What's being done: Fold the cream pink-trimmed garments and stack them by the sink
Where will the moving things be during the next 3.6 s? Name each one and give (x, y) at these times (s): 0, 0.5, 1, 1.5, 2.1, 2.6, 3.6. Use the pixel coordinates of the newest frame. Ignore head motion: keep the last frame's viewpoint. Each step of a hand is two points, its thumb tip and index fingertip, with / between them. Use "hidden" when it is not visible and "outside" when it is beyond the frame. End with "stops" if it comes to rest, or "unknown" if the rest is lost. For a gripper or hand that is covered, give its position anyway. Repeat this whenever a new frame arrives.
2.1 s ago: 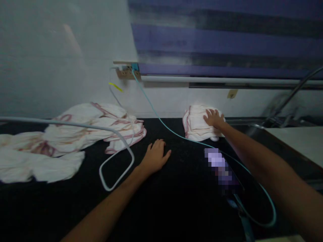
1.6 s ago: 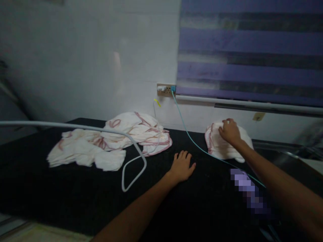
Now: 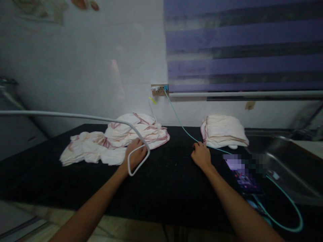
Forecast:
cream pink-trimmed garment: (91, 149) (87, 149) (83, 159) (104, 177) (135, 171) (129, 167) (133, 169)
left hand: (144, 145)/(143, 144) (110, 149)/(102, 154) (116, 158)/(107, 165) (152, 177)/(145, 177) (189, 160)/(185, 161) (184, 143)/(181, 148) (189, 164)/(185, 160)
right hand: (195, 151)/(193, 148) (194, 151)/(193, 148) (194, 151)/(193, 148) (191, 153)/(190, 149) (187, 146)/(186, 153) (183, 148)/(184, 156) (193, 146)/(194, 152)

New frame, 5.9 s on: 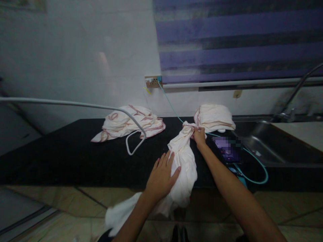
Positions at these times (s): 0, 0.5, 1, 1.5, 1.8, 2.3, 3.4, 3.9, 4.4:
cream pink-trimmed garment: (181, 168) (184, 167) (175, 167) (174, 166) (175, 165) (176, 164) (171, 161) (161, 158) (159, 154)
left hand: (178, 169)/(174, 155) (178, 163)/(178, 161) (173, 138)/(172, 135) (172, 133)/(173, 130) (182, 143)/(183, 135) (177, 141)/(176, 137) (161, 132)/(161, 134) (145, 131)/(147, 133) (143, 131)/(138, 125)

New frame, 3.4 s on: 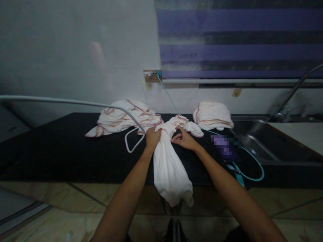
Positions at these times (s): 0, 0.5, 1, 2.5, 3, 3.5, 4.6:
cream pink-trimmed garment: (169, 158) (159, 154) (157, 150) (166, 136) (165, 136) (170, 139) (168, 144)
left hand: (159, 129)/(160, 131) (143, 127)/(144, 129) (141, 127)/(136, 121) (193, 149)/(189, 151) (193, 148)/(190, 149) (202, 168)/(197, 169) (211, 176)/(213, 160)
right hand: (172, 142)/(173, 131) (168, 167)/(165, 159) (168, 154)/(166, 153) (195, 129)/(198, 124) unknown

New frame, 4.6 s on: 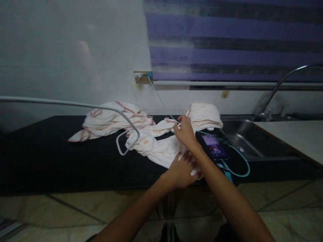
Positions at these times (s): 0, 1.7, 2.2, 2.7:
cream pink-trimmed garment: (159, 146) (167, 156) (164, 155) (164, 151)
right hand: (177, 125)/(177, 120) (183, 140)/(187, 133) stops

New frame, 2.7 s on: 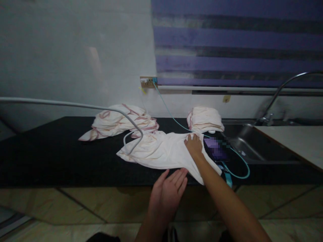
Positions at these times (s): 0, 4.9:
cream pink-trimmed garment: (167, 151) (129, 172)
left hand: (169, 170)/(184, 169) (63, 154)/(64, 154)

